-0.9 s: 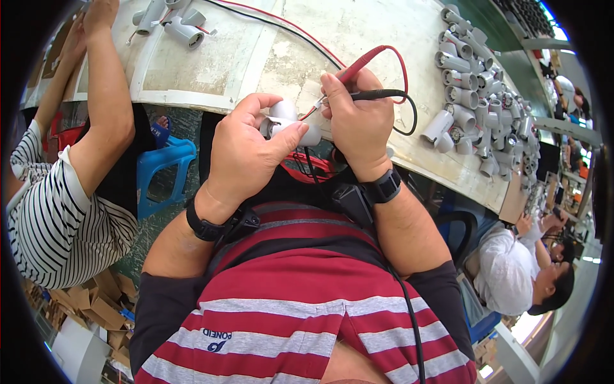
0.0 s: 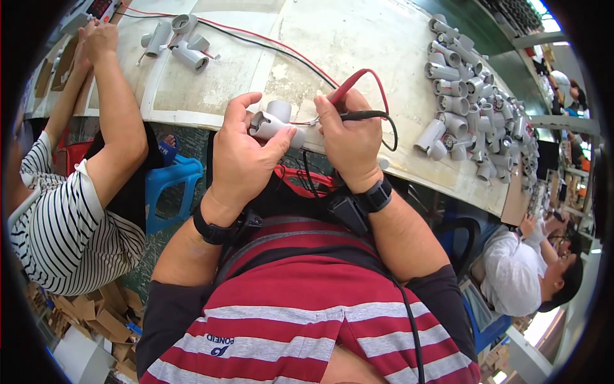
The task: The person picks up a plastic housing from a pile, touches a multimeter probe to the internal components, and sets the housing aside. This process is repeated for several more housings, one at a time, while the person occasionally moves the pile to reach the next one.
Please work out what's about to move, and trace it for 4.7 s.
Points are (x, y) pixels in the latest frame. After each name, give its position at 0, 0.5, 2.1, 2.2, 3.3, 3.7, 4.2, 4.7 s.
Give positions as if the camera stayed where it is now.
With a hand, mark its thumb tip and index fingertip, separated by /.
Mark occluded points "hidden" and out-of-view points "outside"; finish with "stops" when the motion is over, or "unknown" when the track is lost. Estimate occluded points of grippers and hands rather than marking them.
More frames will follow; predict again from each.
gray plastic housing with wire connector: (276, 125) (215, 46) hidden hidden (191, 44) stops
gray plastic housing with wire connector: (432, 137) (432, 137) (378, 72) (364, 78) (306, 172) (292, 151) (294, 94) (269, 90)
red and black multimeter probes: (347, 104) (344, 113) (331, 146) (344, 149) (355, 112) (352, 111) (373, 99) (381, 98)
left hand: (292, 130)/(264, 99) (223, 59)/(209, 18) (368, 105)/(377, 44) (356, 113)/(361, 49) (291, 189)/(307, 155) (296, 178)/(305, 155) (272, 130)/(297, 115) (273, 105)/(258, 62)
right hand: (322, 101)/(328, 106) (317, 111)/(321, 115) (300, 137)/(300, 134) (313, 136)/(312, 129) (328, 105)/(330, 103) (322, 111)/(325, 108) (344, 92)/(345, 91) (355, 92)/(354, 92)

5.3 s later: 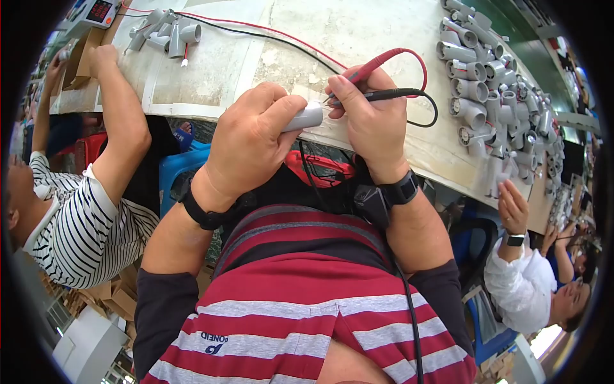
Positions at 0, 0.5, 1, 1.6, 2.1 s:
red and black multimeter probes: (366, 84) (351, 85) stops
left hand: (296, 124)/(302, 103) (290, 132)/(304, 116) (297, 146)/(313, 133) (302, 152)/(319, 138) (300, 153)/(324, 139)
right hand: (334, 78)/(337, 79) (321, 83)/(327, 84) (324, 84)/(331, 82) (324, 88)/(332, 87) (322, 91)/(331, 88)

